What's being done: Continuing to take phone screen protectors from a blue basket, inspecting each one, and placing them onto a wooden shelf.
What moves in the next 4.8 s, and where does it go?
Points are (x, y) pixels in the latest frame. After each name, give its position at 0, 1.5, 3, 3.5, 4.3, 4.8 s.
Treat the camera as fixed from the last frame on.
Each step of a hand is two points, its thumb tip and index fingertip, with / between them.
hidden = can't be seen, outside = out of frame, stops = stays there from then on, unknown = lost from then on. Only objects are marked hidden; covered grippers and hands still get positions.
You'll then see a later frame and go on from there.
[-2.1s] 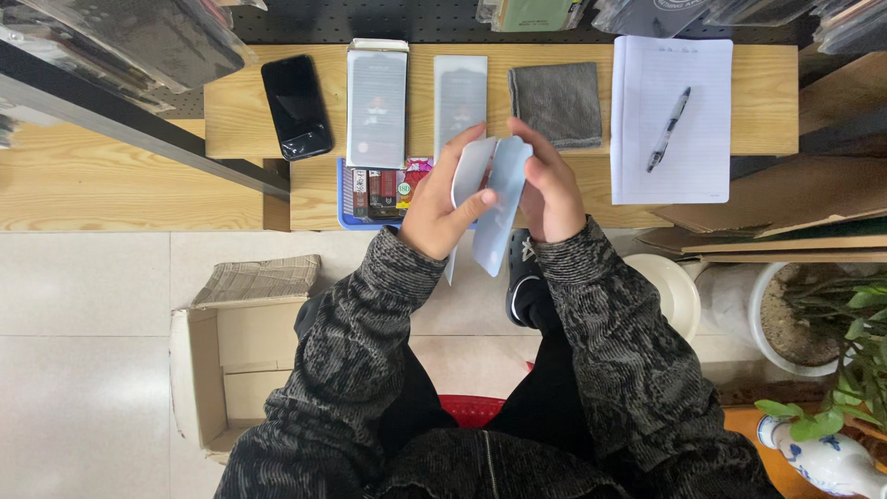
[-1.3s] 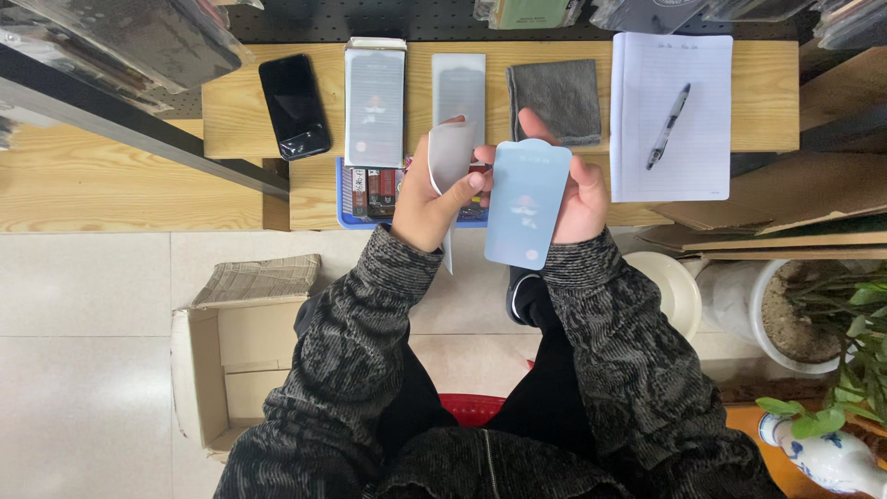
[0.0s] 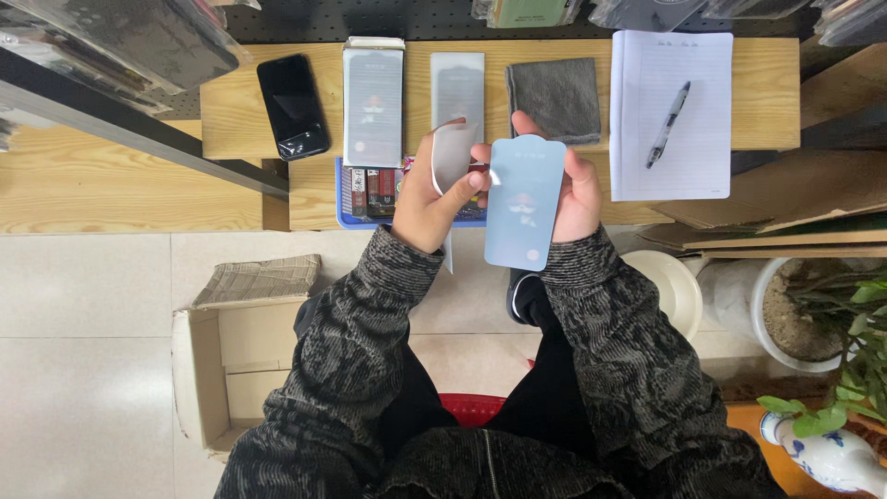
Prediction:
black printed glass screen protector: (524, 202) (496, 186) (458, 184) stops
white translucent protector sleeve: (450, 177) (460, 182) (422, 209) stops
left hand: (488, 179)/(465, 126) (495, 179)/(468, 127) (412, 169)/(484, 155) stops
right hand: (567, 162)/(517, 122) (526, 162)/(527, 120) (520, 183)/(533, 205) (512, 193)/(504, 196) (512, 188)/(493, 169) (511, 180)/(493, 168)

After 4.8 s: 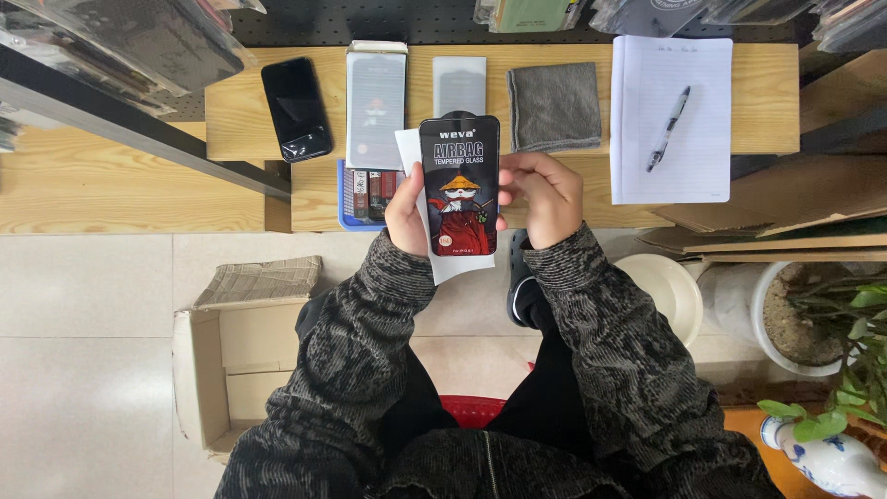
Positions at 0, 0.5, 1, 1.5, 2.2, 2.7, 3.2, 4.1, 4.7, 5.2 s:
black printed glass screen protector: (460, 184) (460, 181) (459, 180) (461, 177) (465, 179) (482, 190) (523, 179) (569, 143) (499, 147) hidden
white translucent protector sleeve: (424, 209) (424, 207) (423, 207) (424, 205) (430, 204) (462, 178) (481, 173) (458, 170) (481, 202) (480, 210)
left hand: (417, 169)/(482, 161) (415, 165)/(485, 156) (419, 165)/(475, 151) (421, 164)/(468, 144) (429, 172)/(468, 149) (473, 185)/(488, 159) (475, 180)/(488, 177) (476, 180)/(487, 167) (490, 182)/(488, 165) (491, 183)/(488, 177)
right hand: (514, 183)/(496, 170) (523, 188)/(504, 193) (519, 192)/(496, 184) (509, 194)/(497, 184) (497, 188)/(496, 191) (534, 158)/(517, 140) (540, 157)/(553, 112) (615, 139)/(632, 108) (511, 180)/(522, 132) (495, 188)/(497, 159)

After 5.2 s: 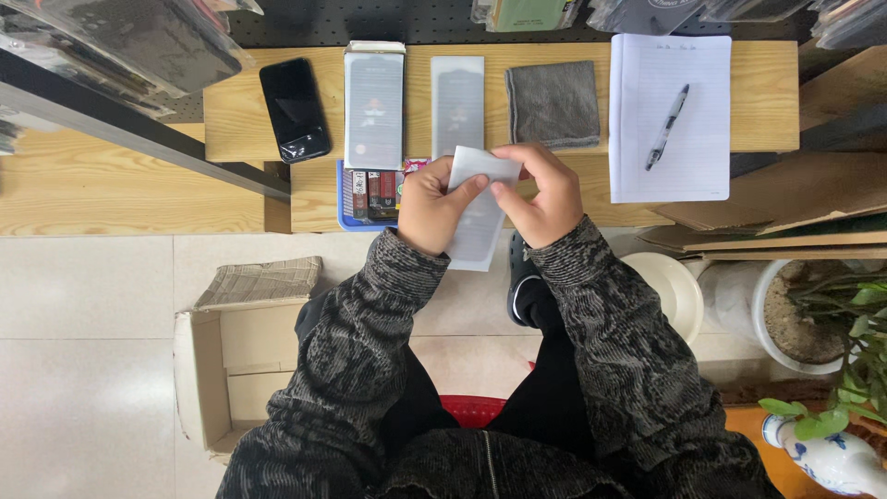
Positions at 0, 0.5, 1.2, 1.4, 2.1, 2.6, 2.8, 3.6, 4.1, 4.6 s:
white translucent protector sleeve: (478, 209) (478, 212) (473, 207) (460, 197) (473, 165) (508, 198) (501, 205) (480, 220) (434, 184) (455, 143)
left hand: (489, 182)/(485, 177) (484, 183)/(481, 171) (481, 176)/(474, 163) (458, 161)/(454, 163) (458, 159)/(454, 176) (508, 194)/(489, 202) (506, 191)/(496, 199) (474, 159)/(480, 183) (378, 133)/(404, 148) (436, 170)/(402, 120)
right hand: (492, 188)/(494, 158) (489, 190)/(491, 171) (487, 188)/(495, 150) (461, 230)/(465, 211) (445, 211)/(449, 230) (550, 140)/(527, 155) (529, 156)/(520, 175) (535, 145)/(510, 189) (449, 228)/(447, 249) (463, 201)/(469, 227)

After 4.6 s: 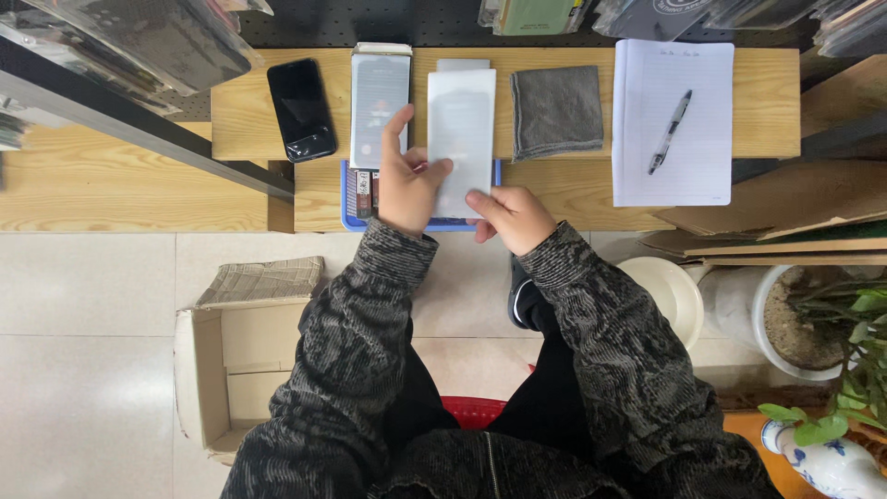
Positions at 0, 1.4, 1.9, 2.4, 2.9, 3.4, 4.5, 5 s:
white translucent protector sleeve: (460, 144) (382, 103) stops
white translucent protector sleeve: (463, 65) (463, 65) (463, 65) (463, 65) (463, 65) (480, 119) (485, 167) hidden
left hand: (441, 170)/(408, 120) (411, 155)/(376, 114) (366, 131)/(360, 109) (407, 160)/(388, 127) (488, 172)/(484, 189) (461, 170)/(467, 188) (414, 133)/(467, 121) (425, 145)/(498, 157)
right hand: (468, 202)/(473, 228) (461, 227)/(459, 223) (464, 229)/(462, 223) (467, 232)/(465, 222) (474, 233)/(474, 228) (472, 238)/(475, 232) (472, 211)/(468, 224) (461, 248)/(460, 249)

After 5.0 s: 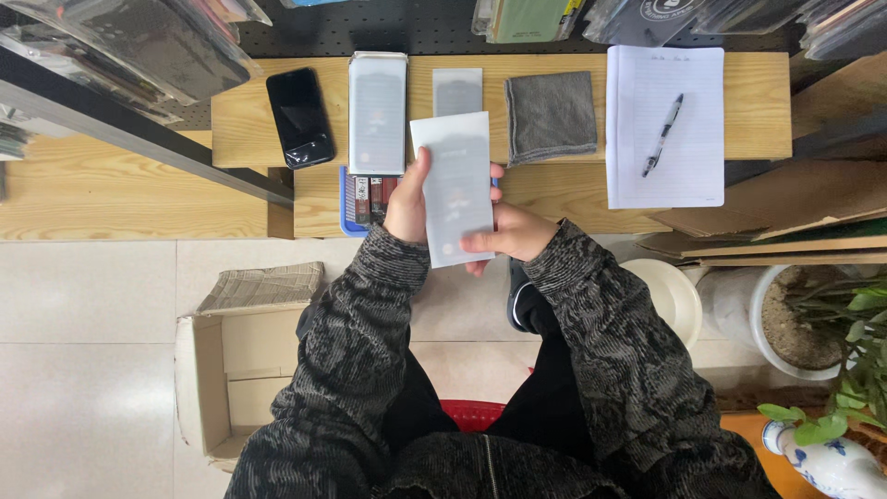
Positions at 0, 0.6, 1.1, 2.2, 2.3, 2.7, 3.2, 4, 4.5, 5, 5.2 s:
white translucent protector sleeve: (455, 189) (450, 177) (442, 174) (439, 174) (440, 176) (438, 175) (505, 248) (515, 248) (503, 238) (495, 272) (505, 278)
black printed glass screen protector: hidden (446, 105) (431, 100) (425, 95) (426, 95) (420, 93) (528, 165) (595, 149) (579, 163) (520, 196) (508, 203)
left hand: (421, 150)/(493, 161) (426, 151)/(489, 163) (418, 144)/(479, 158) (397, 135)/(483, 163) (394, 135)/(484, 166) (384, 133)/(483, 163) (479, 194)/(548, 248) (531, 251)/(551, 237) (518, 241)/(522, 218) (487, 192)/(515, 200) (488, 189)/(523, 194)
right hand: (458, 251)/(457, 252) (456, 235)/(456, 225) (454, 238)/(461, 235) (452, 231)/(455, 223) (453, 231)/(456, 223) (463, 221)/(467, 218) (578, 167)/(515, 133) (672, 117)/(628, 87) (653, 117)/(603, 94) (573, 137)/(526, 120) (561, 144)/(514, 128)

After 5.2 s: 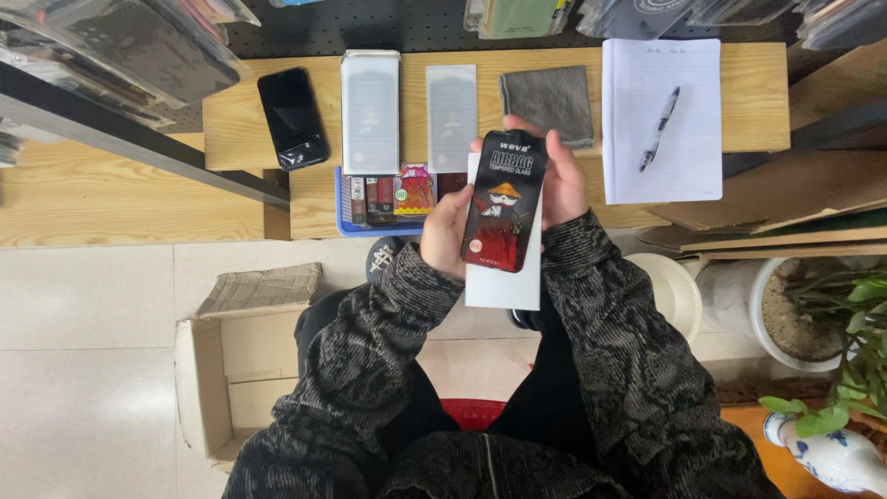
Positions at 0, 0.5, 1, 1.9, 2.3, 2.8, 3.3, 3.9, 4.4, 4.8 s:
white translucent protector sleeve: (502, 277) (515, 285) (478, 243) (488, 226) (475, 219) (454, 209) (445, 198) (442, 200) (436, 196) (408, 185)
black printed glass screen protector: (503, 201) (499, 213) (510, 207) (492, 223) (481, 219) (466, 205) (451, 191) (447, 197) (443, 191) (419, 178)
left hand: (482, 188)/(518, 192) (478, 189)/(504, 180) (486, 202)/(500, 180) (467, 187)/(488, 180) (460, 177)/(508, 184) (436, 177)/(487, 167) (409, 152)/(469, 143) (412, 166)/(463, 154) (404, 156)/(467, 146) (375, 142)/(449, 136)
right hand: (555, 140)/(508, 125) (535, 148)/(498, 139) (535, 138)/(495, 135) (523, 164)/(512, 153) (522, 161)/(515, 138) (494, 205)/(497, 134) (460, 258)/(436, 194) (481, 226)/(481, 150) (436, 277)/(416, 212) (423, 306)/(392, 251)

